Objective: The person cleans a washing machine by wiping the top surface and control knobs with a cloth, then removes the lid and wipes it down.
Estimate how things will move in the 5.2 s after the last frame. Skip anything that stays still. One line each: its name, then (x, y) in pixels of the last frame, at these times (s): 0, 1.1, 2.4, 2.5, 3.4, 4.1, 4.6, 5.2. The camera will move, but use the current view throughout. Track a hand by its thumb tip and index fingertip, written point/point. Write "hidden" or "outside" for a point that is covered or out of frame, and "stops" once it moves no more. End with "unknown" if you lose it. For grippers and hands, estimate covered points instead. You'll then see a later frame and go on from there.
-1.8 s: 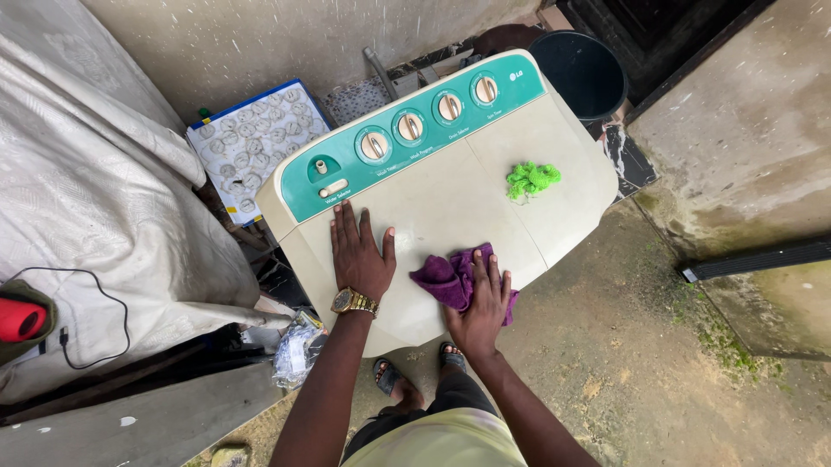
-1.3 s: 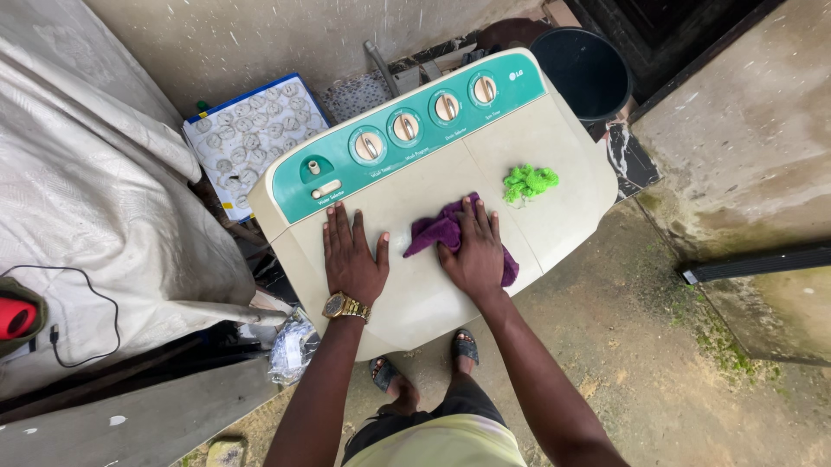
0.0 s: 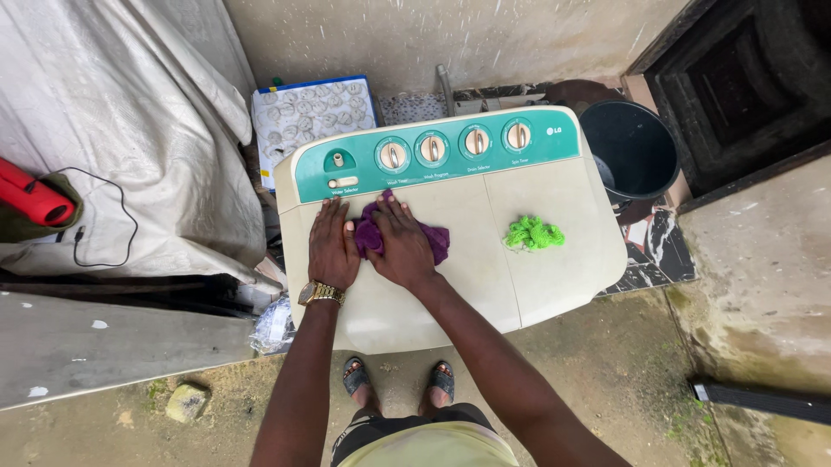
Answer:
purple cloth: (397, 233) (439, 285) (482, 291) (489, 289) (447, 273) (368, 237) (414, 215) (476, 198)
left hand: (349, 223)/(344, 203) (358, 233)/(333, 208) (334, 237)/(274, 237) (334, 238)/(275, 237) (335, 239)/(276, 238) (316, 240)/(277, 234) (324, 237)/(282, 227) (327, 236)/(303, 214)
right hand: (370, 249)/(374, 213) (423, 306)/(434, 264) (469, 298)/(487, 273) (483, 292)/(501, 265) (423, 284)/(429, 251) (347, 250)/(339, 224) (398, 229)/(394, 201) (460, 198)/(483, 172)

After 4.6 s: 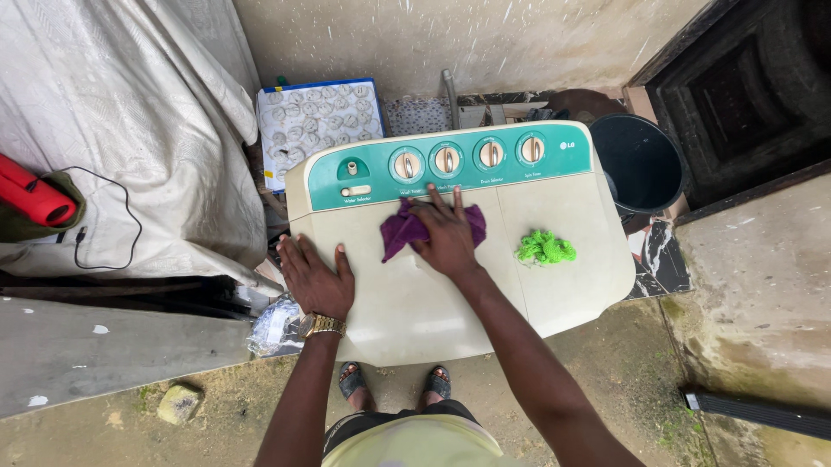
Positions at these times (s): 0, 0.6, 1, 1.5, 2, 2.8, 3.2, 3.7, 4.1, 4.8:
purple cloth: (431, 226) (492, 210) (463, 214) (388, 214) (413, 207) (448, 203) (459, 202) (464, 200) (458, 204) (448, 202)
left hand: (339, 247)/(297, 234) (341, 245)/(318, 222) (340, 246)/(317, 222) (341, 246)/(318, 222) (340, 246)/(317, 222) (342, 246)/(319, 223) (341, 245)/(319, 223) (355, 251)/(359, 219) stops
right hand: (414, 239)/(412, 211) (476, 209)/(500, 184) (442, 215)/(455, 185) (367, 232)/(358, 196) (399, 222)/(391, 191) (437, 216)/(437, 186) (446, 213)/(451, 184) (449, 212)/(459, 181) (446, 217)/(449, 185) (432, 220)/(429, 186)

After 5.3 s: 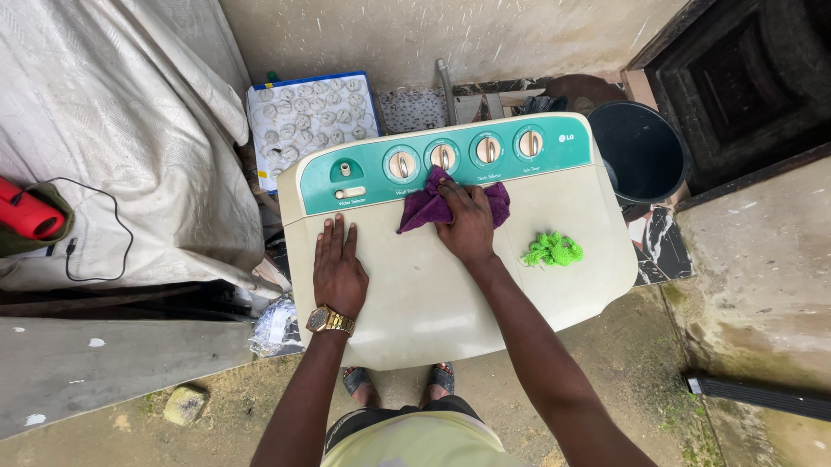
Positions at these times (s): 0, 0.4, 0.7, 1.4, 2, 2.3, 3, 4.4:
purple cloth: (452, 204) (458, 200) (457, 200) (450, 205) (412, 255) (435, 265) (442, 233) (434, 214)
left hand: (351, 256)/(352, 224) (351, 256)/(352, 223) (352, 258)/(352, 223) (352, 257)/(352, 224) (348, 258)/(350, 227) (348, 260)/(350, 229) (344, 256)/(349, 235) (347, 250)/(330, 231)
right hand: (436, 215)/(441, 186) (442, 212)/(452, 181) (442, 213)/(451, 183) (438, 220)/(432, 190) (403, 285)/(389, 251) (428, 287)/(426, 251) (422, 253)/(432, 217) (422, 235)/(430, 194)

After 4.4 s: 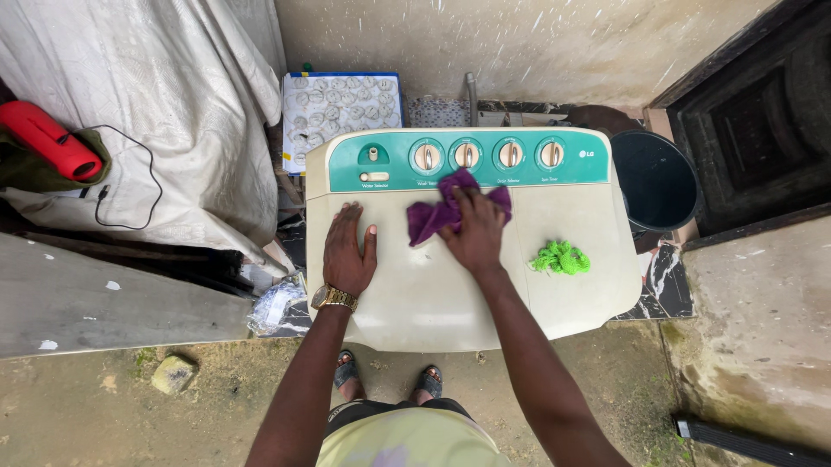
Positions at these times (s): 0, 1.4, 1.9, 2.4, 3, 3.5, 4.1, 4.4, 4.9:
purple cloth: (457, 208) (348, 199) (367, 230) (415, 260) (482, 215) (488, 283) (510, 300) (510, 251) (507, 223)
left hand: (372, 227)/(358, 207) (329, 215)/(312, 200) (316, 217)/(302, 202) (353, 219)/(338, 206) (378, 230)/(353, 208) (380, 232)/(355, 211) stops
right hand: (442, 226)/(457, 187) (331, 230)/(325, 202) (356, 269)/(351, 236) (408, 291)/(412, 252) (470, 234)/(489, 205) (473, 308)/(485, 278) (504, 318)/(506, 286) (504, 276)/(510, 241) (497, 246)/(504, 214)

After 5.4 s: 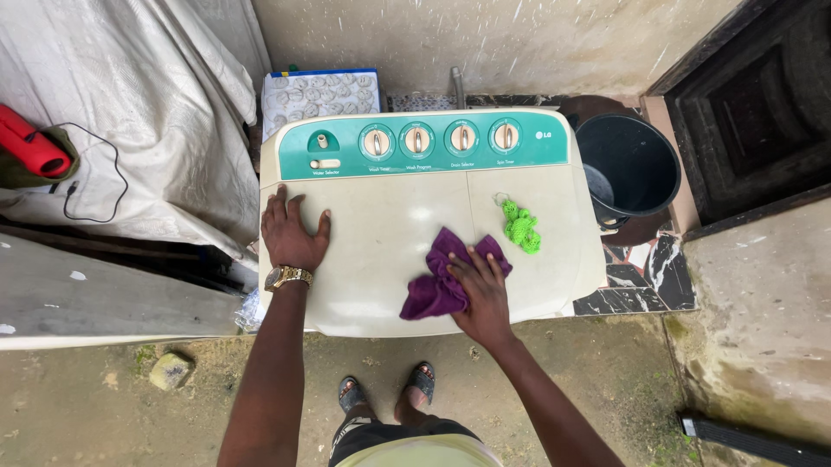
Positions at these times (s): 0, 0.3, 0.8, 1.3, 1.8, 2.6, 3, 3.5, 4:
purple cloth: (453, 274) (449, 307) (390, 304) (357, 264) (438, 259) (356, 316) (311, 306) (273, 292) (282, 223)
left hand: (327, 215)/(301, 195) (325, 215)/(300, 197) (309, 226)/(291, 197) (293, 235)/(293, 200) (293, 242)/(288, 200) (290, 243)/(285, 201) (280, 236)/(267, 195) (272, 225)/(272, 197) (268, 232)/(264, 212)
right hand: (440, 294)/(449, 267) (430, 329)/(442, 301) (365, 330)/(374, 301) (333, 279)/(350, 249) (419, 268)/(442, 249) (326, 341)/(341, 311) (288, 349)/(279, 309) (252, 323)/(250, 291) (256, 256)/(252, 236)

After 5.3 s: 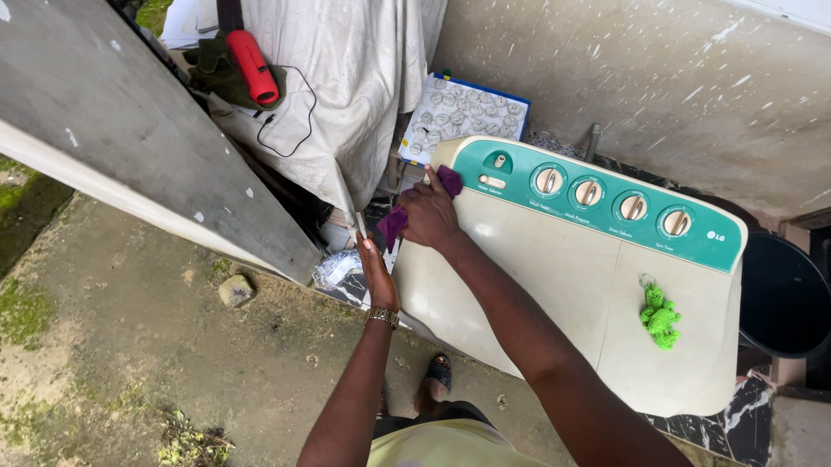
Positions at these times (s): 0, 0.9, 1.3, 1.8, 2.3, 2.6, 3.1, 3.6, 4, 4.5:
purple cloth: (419, 205) (426, 194) (413, 216) (413, 255) (433, 310) (447, 327) (507, 362) (574, 392) (551, 384) (465, 344)
left hand: (365, 242)/(355, 231) (361, 244)/(362, 234) (350, 244)/(365, 235) (347, 233)/(393, 230) (413, 246)/(403, 232) (417, 252)/(397, 229) (414, 254)/(394, 230) stops
right hand: (394, 227)/(401, 205) (412, 211)/(413, 186) (399, 238)/(402, 214) (396, 291)/(399, 257) (429, 341)/(417, 325) (451, 361)/(433, 348) (508, 404)/(489, 384) (560, 440)/(550, 403) (523, 430)/(523, 399) (446, 383)/(444, 361)

